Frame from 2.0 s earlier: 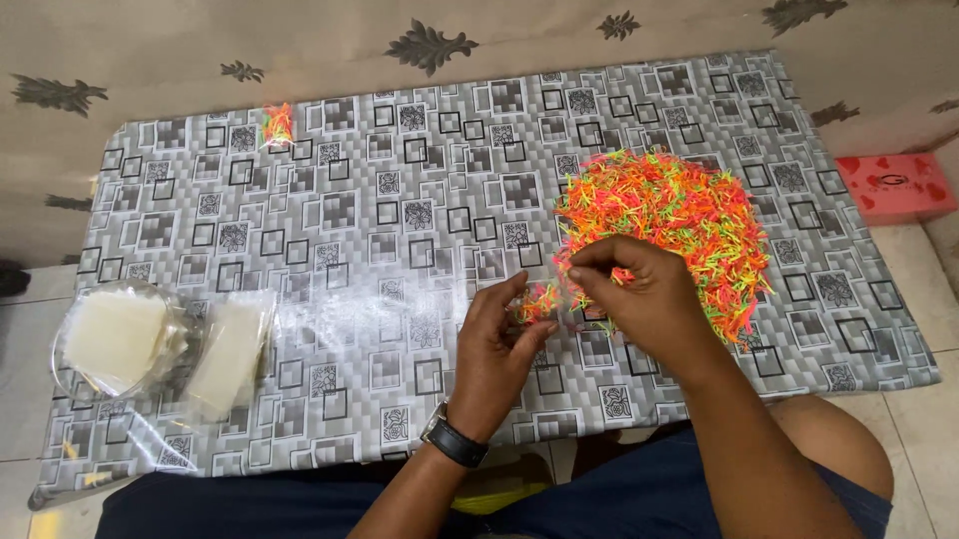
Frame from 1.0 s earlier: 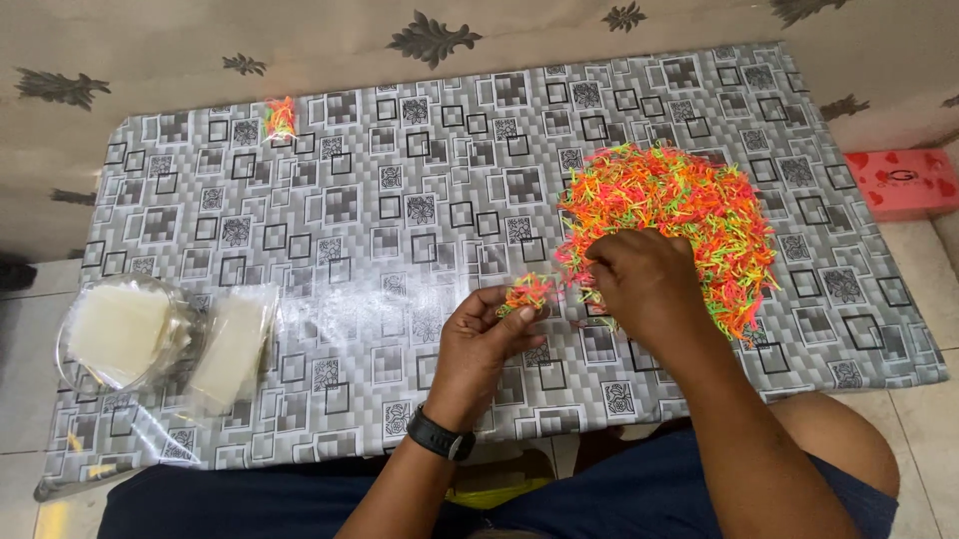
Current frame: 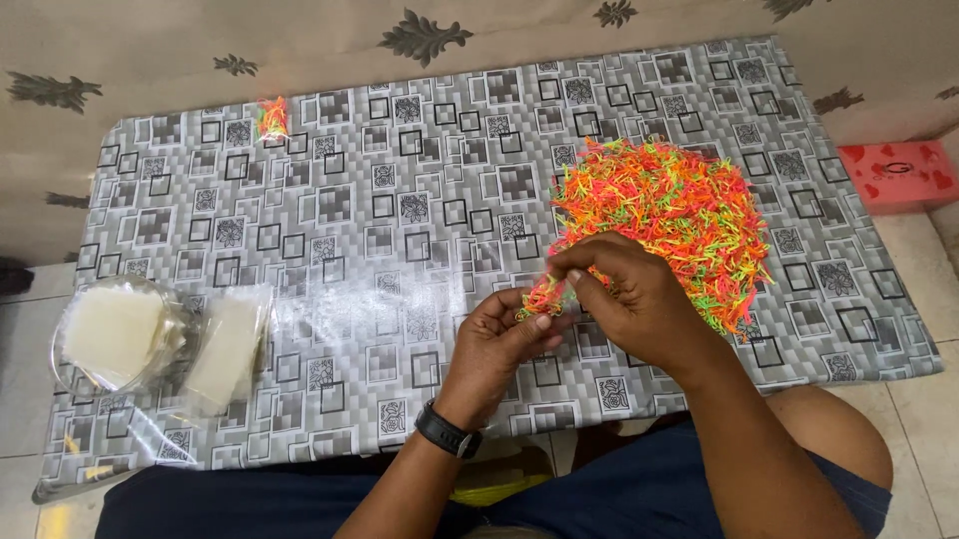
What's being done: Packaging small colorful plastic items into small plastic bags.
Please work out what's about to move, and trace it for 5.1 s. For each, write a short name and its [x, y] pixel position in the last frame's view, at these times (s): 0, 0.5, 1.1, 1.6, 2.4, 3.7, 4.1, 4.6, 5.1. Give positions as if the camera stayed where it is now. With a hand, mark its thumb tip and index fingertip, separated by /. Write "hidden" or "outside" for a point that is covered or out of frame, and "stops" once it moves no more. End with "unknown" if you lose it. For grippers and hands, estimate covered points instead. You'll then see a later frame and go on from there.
small clear plastic bag of colorful pieces: [544, 296] [539, 300] [350, 169] [311, 112] stops
left hand: [544, 316]/[536, 292] [540, 313]/[533, 290] [361, 182]/[342, 171] [311, 127]/[277, 104] [390, 167]/[355, 134] [440, 326]/[426, 286] [243, 380]/[222, 357] [227, 358]/[225, 356] [208, 357]/[199, 345]
right hand: [580, 274]/[556, 272] [574, 282]/[547, 258] [503, 294]/[505, 260] [504, 293]/[511, 247] [504, 283]/[512, 244] [622, 245]/[630, 220] [642, 236]/[642, 224] [626, 242]/[632, 228] [554, 295]/[554, 297]

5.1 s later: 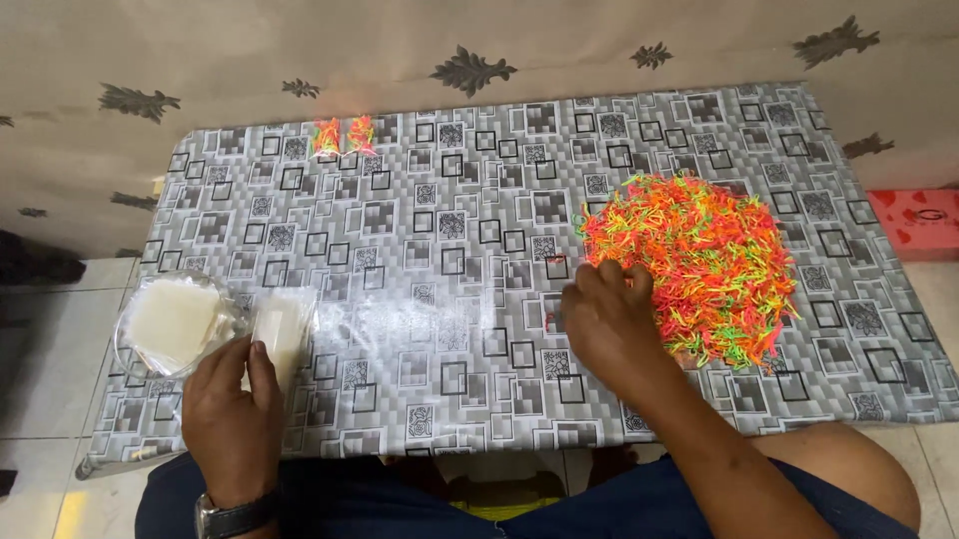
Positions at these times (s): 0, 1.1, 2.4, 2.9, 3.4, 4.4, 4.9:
small clear plastic bag: hidden [365, 326] [541, 330] [546, 310] [554, 314] [568, 322] [527, 313]
left hand: [257, 353]/[249, 342] [360, 352]/[361, 336] [545, 370]/[530, 299] [546, 328]/[535, 283] [565, 331]/[544, 282] [594, 347]/[560, 288] [540, 327]/[511, 280]
right hand: [577, 313]/[577, 316] [537, 423]/[517, 393] [560, 360]/[531, 342] [608, 319]/[599, 286] [674, 287]/[662, 275] [607, 298]/[590, 286] [584, 288]/[562, 271]

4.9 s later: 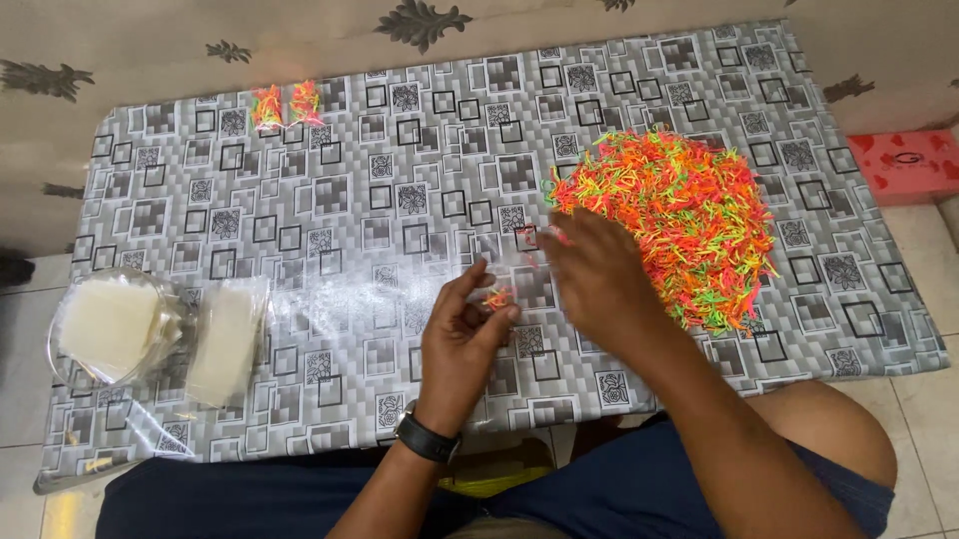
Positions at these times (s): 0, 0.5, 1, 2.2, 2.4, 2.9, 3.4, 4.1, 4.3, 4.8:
small clear plastic bag: [501, 296] [500, 305] [518, 311] [540, 309] [545, 312] [539, 313] [512, 303] [519, 309] stops
pinch of colorful plastic pieces: hidden hidden hidden hidden hidden hidden hidden [563, 255] [540, 269] [542, 271]
left hand: [515, 312]/[483, 261] [511, 323]/[484, 270] [531, 328]/[505, 274] [552, 330]/[527, 284] [563, 335]/[532, 281] [568, 333]/[536, 269] [540, 316]/[504, 259] [542, 322]/[507, 263] stops
right hand: [561, 268]/[537, 250] [607, 257]/[599, 244] [616, 252]/[614, 240] [581, 284]/[560, 279] [580, 283]/[557, 277] [565, 285]/[554, 270] [592, 308]/[590, 255] [577, 267]/[570, 255] [553, 278]/[548, 269] [561, 278]/[544, 276]

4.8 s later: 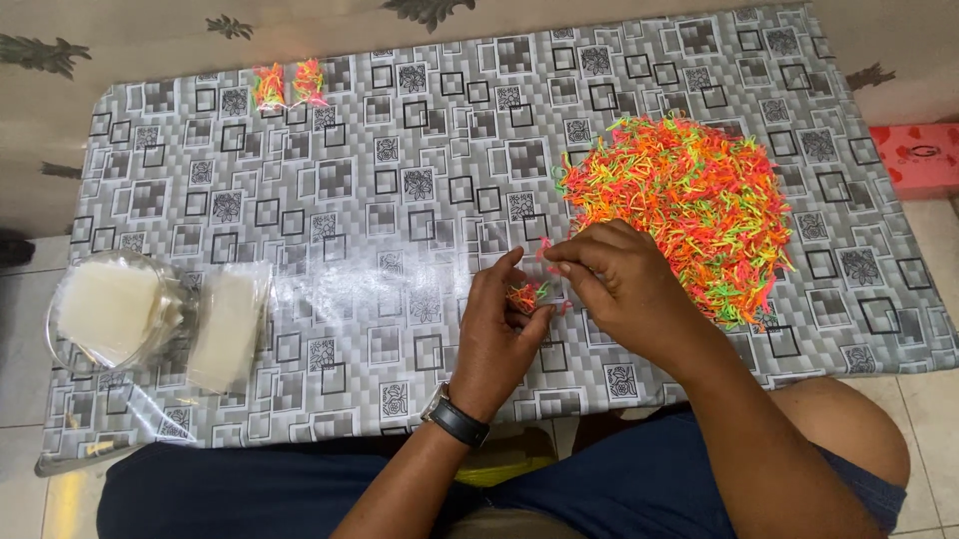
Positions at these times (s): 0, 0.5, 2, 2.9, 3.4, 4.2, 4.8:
small clear plastic bag: [527, 295] [529, 292] [528, 256] [456, 258] [460, 254] [453, 244] [456, 244]
left hand: [552, 310]/[519, 249] [553, 311]/[519, 249] [548, 274]/[511, 204] [482, 273]/[438, 214] [484, 273]/[444, 214] [478, 265]/[440, 209] [476, 264]/[432, 207]
right hand: [567, 265]/[551, 263] [587, 256]/[561, 247] [573, 208]/[555, 203] [501, 218]/[493, 204] [478, 222]/[469, 214] [593, 241]/[589, 227] [576, 259]/[601, 220]

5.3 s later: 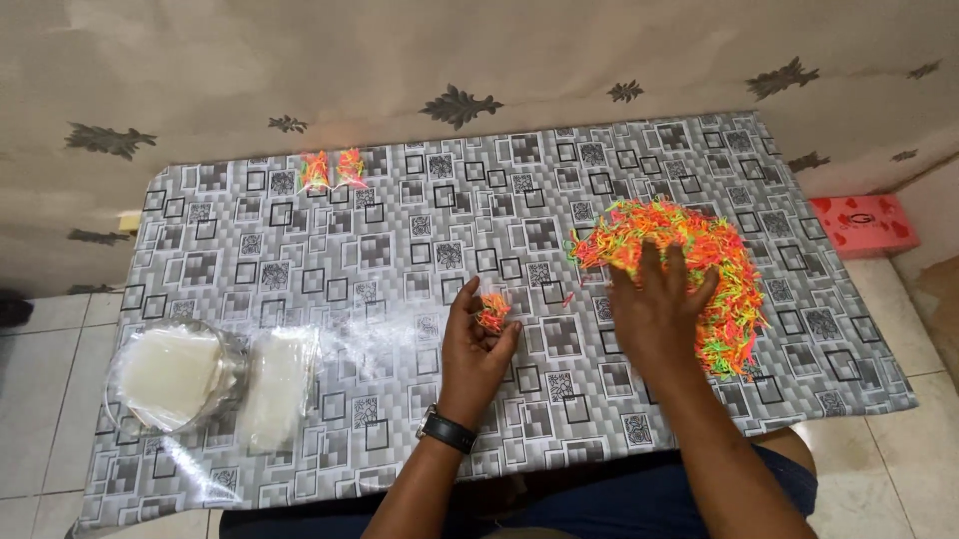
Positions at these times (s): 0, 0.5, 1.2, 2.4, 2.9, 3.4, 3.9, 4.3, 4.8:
small clear plastic bag: [494, 311] [498, 317] [499, 343] [506, 343] [506, 342] [485, 336] [495, 348] stops
left hand: [515, 328]/[472, 281] [519, 333]/[477, 284] [520, 360]/[480, 309] [517, 364]/[489, 325] [509, 365]/[492, 333] [488, 358]/[471, 330] [501, 370]/[489, 343] [503, 371]/[493, 340] [485, 358]/[478, 341]
right hand: [608, 290]/[614, 271] [658, 288]/[659, 279] [519, 320]/[510, 315] [528, 318]/[518, 332] [541, 314]/[524, 303] [525, 324]/[549, 294] [506, 360]/[506, 336] [505, 368]/[501, 347] [522, 354]/[500, 322]

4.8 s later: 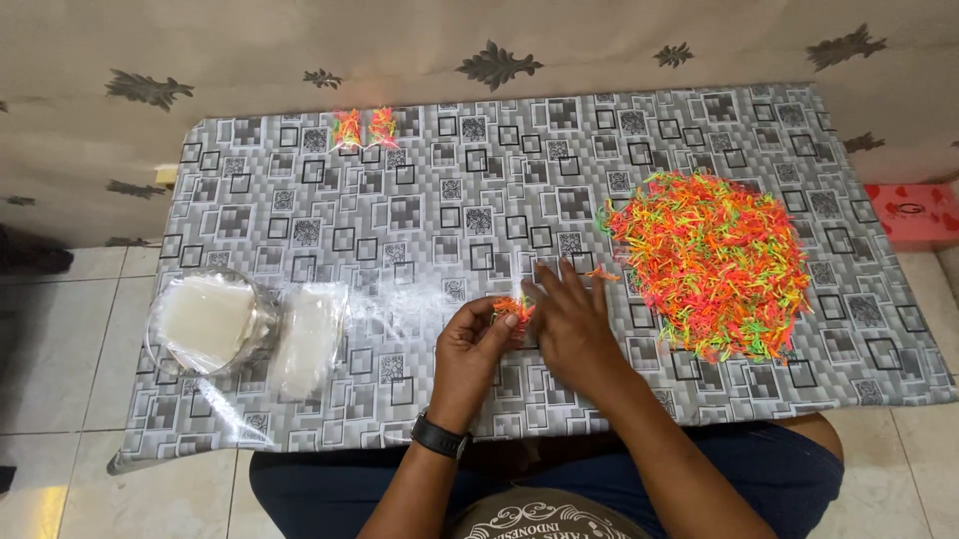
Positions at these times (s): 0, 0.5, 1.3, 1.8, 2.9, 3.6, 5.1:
small clear plastic bag: [512, 313] [468, 259] [423, 136] [415, 127] stops
left hand: [510, 318]/[503, 301] [470, 269]/[454, 256] [438, 157]/[420, 134] [471, 173]/[448, 139] [335, 374]/[322, 346] [301, 351]/[294, 336] unknown
right hand: [546, 318]/[526, 285] [536, 300]/[552, 267] [538, 297]/[554, 261] [539, 294]/[556, 258] [577, 268]/[594, 232] [607, 295]/[606, 280] [584, 315]/[588, 312]

